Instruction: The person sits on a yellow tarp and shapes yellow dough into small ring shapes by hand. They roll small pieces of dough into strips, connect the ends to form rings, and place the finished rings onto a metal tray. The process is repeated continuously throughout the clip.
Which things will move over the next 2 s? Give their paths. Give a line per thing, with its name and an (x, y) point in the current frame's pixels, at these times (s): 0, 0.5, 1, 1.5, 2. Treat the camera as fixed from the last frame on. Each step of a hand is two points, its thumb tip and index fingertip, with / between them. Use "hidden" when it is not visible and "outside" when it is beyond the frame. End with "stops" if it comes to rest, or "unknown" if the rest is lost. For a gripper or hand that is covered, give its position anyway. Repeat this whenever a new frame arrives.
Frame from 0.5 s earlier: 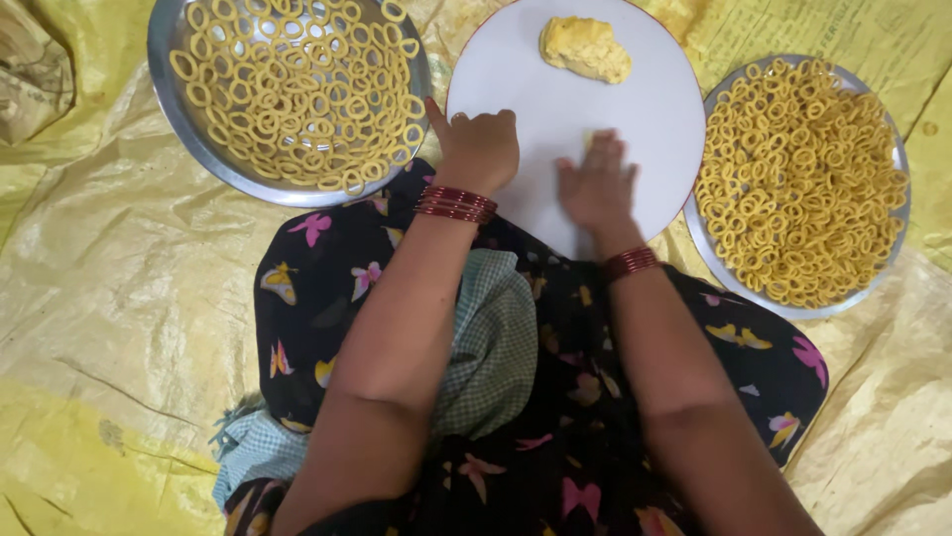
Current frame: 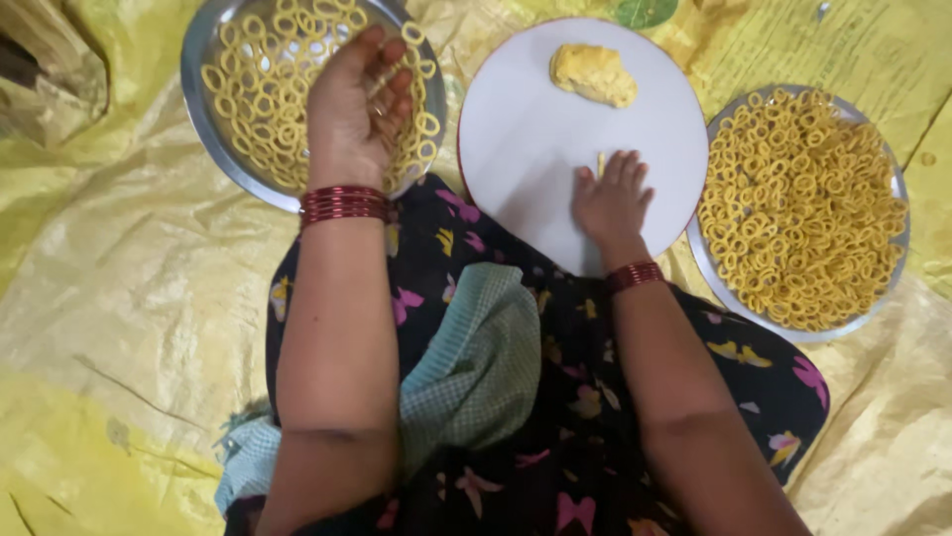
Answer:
thin curved dough piece: (387, 76) (398, 64) (405, 63) (410, 61) hidden
left hand: (371, 37)/(379, 32) (375, 32)/(379, 14) (382, 29)/(389, 17) (394, 24)/(400, 17) (412, 27)/(414, 18)
right hand: (577, 170)/(619, 150) (575, 166)/(618, 151) (575, 164)/(621, 145) (563, 165)/(610, 139) (545, 178)/(587, 140)

